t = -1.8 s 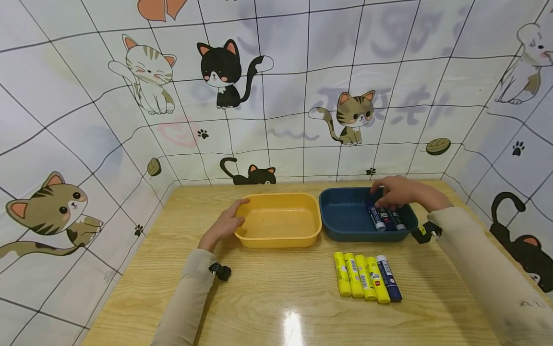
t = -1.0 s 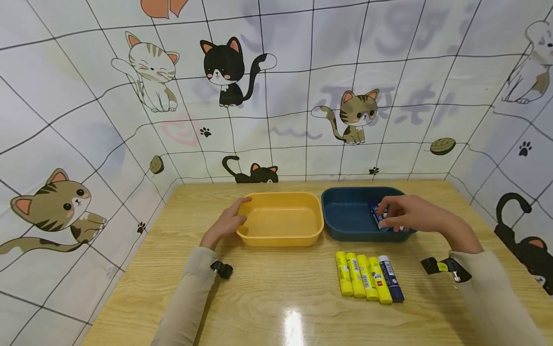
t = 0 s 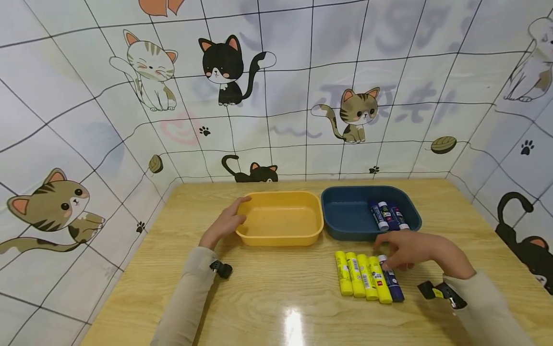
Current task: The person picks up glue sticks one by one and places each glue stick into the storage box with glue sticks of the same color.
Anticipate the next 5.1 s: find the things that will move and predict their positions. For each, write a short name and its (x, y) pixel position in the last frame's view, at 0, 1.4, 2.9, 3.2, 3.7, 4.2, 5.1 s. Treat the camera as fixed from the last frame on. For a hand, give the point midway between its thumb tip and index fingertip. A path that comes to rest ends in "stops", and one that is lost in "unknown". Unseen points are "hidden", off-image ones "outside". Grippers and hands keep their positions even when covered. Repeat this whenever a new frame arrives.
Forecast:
dark blue glue stick: (391, 279) (398, 278) (396, 258) (392, 254) (388, 245) (387, 227) (379, 205)
right hand: (382, 262) (394, 268) (390, 253) (385, 248) (384, 239) (383, 220) (374, 197)

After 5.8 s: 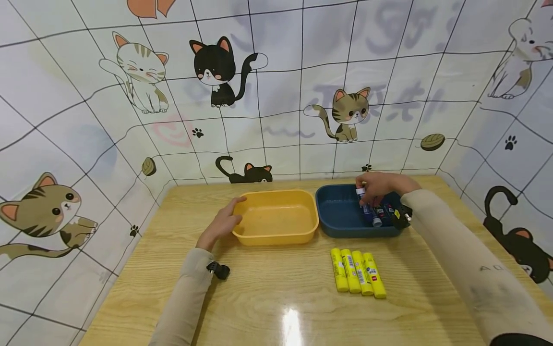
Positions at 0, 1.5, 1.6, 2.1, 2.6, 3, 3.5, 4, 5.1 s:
right hand: (362, 198) (361, 203) (361, 201) (363, 196) (371, 228) (373, 248) (374, 257) (371, 265) (376, 259)

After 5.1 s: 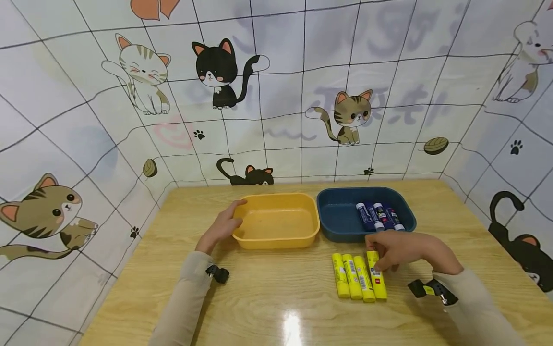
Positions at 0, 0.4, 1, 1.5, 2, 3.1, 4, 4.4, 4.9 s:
yellow glue stick: (377, 275) (376, 268) (376, 258) (375, 251) (372, 244) (337, 224) (307, 206) (303, 209) (301, 217)
right hand: (378, 264) (376, 259) (376, 250) (375, 244) (371, 235) (337, 216) (307, 198) (302, 201) (299, 207)

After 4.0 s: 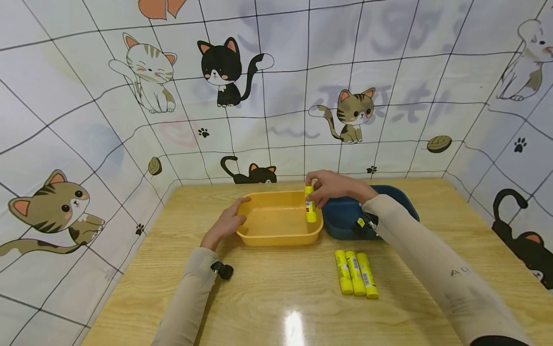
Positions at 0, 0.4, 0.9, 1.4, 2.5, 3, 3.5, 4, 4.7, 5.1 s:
yellow glue stick: (310, 204) (306, 207) (305, 214) (304, 218) (310, 222) stops
right hand: (311, 196) (306, 198) (302, 204) (303, 207) (305, 209) (311, 205) (334, 224) (347, 244) (359, 258) (359, 264)

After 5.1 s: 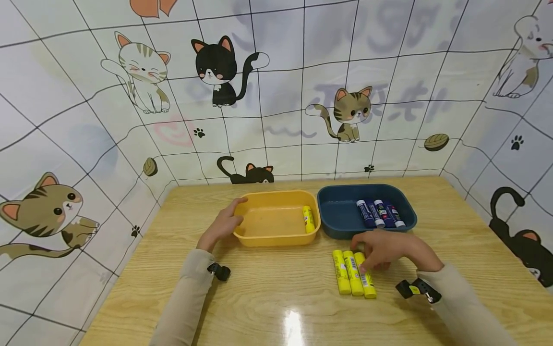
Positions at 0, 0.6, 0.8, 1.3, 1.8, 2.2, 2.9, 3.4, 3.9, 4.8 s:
yellow glue stick: (365, 276) (367, 275) (368, 275) (370, 273) (370, 272) (369, 270) (370, 267) (369, 261) (367, 255) (356, 243)
right hand: (358, 264) (365, 266) (366, 265) (368, 265) (366, 266) (366, 263) (364, 263) (363, 258) (359, 250) (350, 237)

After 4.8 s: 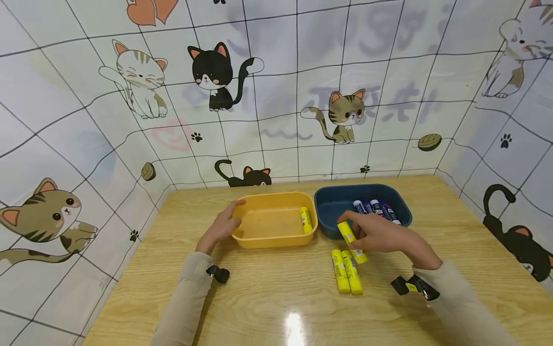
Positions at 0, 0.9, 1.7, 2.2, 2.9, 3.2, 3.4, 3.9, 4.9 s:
yellow glue stick: (353, 242) (328, 212) (304, 201) (295, 205) (291, 214) (292, 216) (295, 218) stops
right hand: (346, 236) (324, 203) (303, 194) (294, 198) (289, 207) (291, 210) (292, 209) (294, 212) (296, 214)

